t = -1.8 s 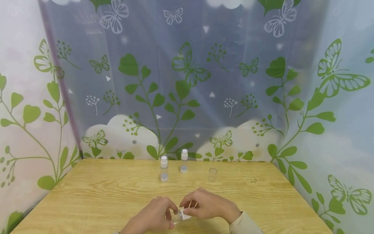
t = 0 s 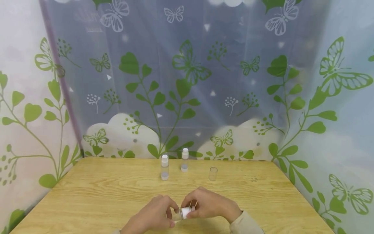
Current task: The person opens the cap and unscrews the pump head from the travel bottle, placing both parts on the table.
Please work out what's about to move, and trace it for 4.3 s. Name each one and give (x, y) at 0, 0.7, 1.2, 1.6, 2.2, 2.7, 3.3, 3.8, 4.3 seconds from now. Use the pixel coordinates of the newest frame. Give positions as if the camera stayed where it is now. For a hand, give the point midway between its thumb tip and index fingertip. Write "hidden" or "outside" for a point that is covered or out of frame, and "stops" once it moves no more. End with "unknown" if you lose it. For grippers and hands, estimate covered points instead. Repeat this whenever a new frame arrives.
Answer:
right hand: (184, 208) (183, 206) (184, 208) (184, 208) (183, 202) (183, 204) (184, 206) (184, 205) (183, 200)

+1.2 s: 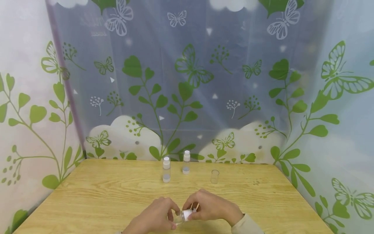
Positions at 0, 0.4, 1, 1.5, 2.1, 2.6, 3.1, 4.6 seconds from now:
right hand: (186, 210) (186, 210) (185, 204) (184, 206) (185, 208) (185, 207) (185, 202) (183, 206)

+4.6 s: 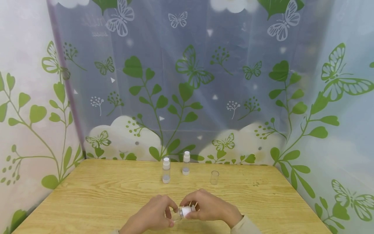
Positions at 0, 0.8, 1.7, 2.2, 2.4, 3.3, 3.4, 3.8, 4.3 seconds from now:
white pump head: (187, 211) (195, 203) (206, 186) (213, 179) (215, 180) (220, 194) (220, 195) (221, 199) (221, 202)
right hand: (183, 207) (191, 201) (200, 183) (206, 175) (210, 177) (213, 186) (213, 187) (213, 190) (213, 192)

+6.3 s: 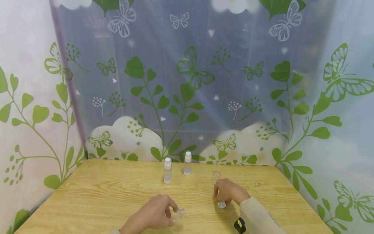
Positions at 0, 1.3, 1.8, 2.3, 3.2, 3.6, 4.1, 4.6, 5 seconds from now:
clear travel bottle body: (176, 215) (176, 215) (175, 211) (172, 204) (147, 181) (144, 177) (140, 171) stops
left hand: (177, 214) (177, 213) (176, 210) (173, 203) (152, 179) (148, 172) (143, 168) (141, 169) (139, 168)
right hand: (214, 195) (213, 191) (210, 190) (205, 179) stops

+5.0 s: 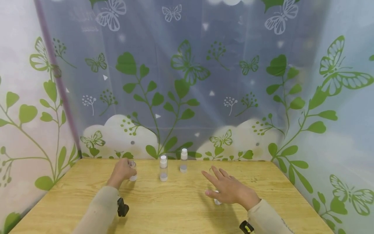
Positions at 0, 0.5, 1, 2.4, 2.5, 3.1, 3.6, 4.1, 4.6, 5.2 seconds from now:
clear travel bottle with white pump: (164, 169) (164, 169) (164, 169) (167, 171) (168, 173) (168, 183) (171, 191) (174, 200) (176, 207) (176, 208)
clear plastic cap: (164, 159) (164, 159) (164, 159) (172, 161) (174, 163) (176, 172) (181, 181) (186, 192) (189, 199) (189, 201)
left hand: (135, 167) (137, 160) (156, 161) (169, 172) (170, 173) (168, 183) (170, 191) (172, 201) (173, 206) (173, 208)

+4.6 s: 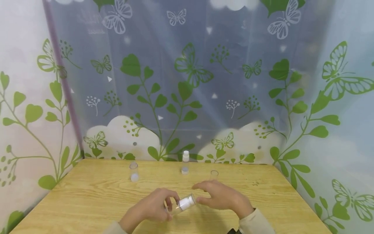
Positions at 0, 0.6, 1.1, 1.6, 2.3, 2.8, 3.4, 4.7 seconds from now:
clear travel bottle with white pump: (177, 208) (177, 210) (178, 211) (179, 212) (179, 213) (179, 212) (176, 211) (167, 211)
clear plastic cap: (191, 200) (190, 203) (191, 205) (192, 206) (192, 207) (191, 206) (190, 204) (199, 201)
left hand: (175, 207) (175, 209) (175, 211) (176, 212) (176, 212) (176, 211) (174, 210) (166, 210)
right hand: (193, 190) (191, 193) (189, 197) (188, 201) (188, 204) (188, 203) (187, 201) (197, 197)

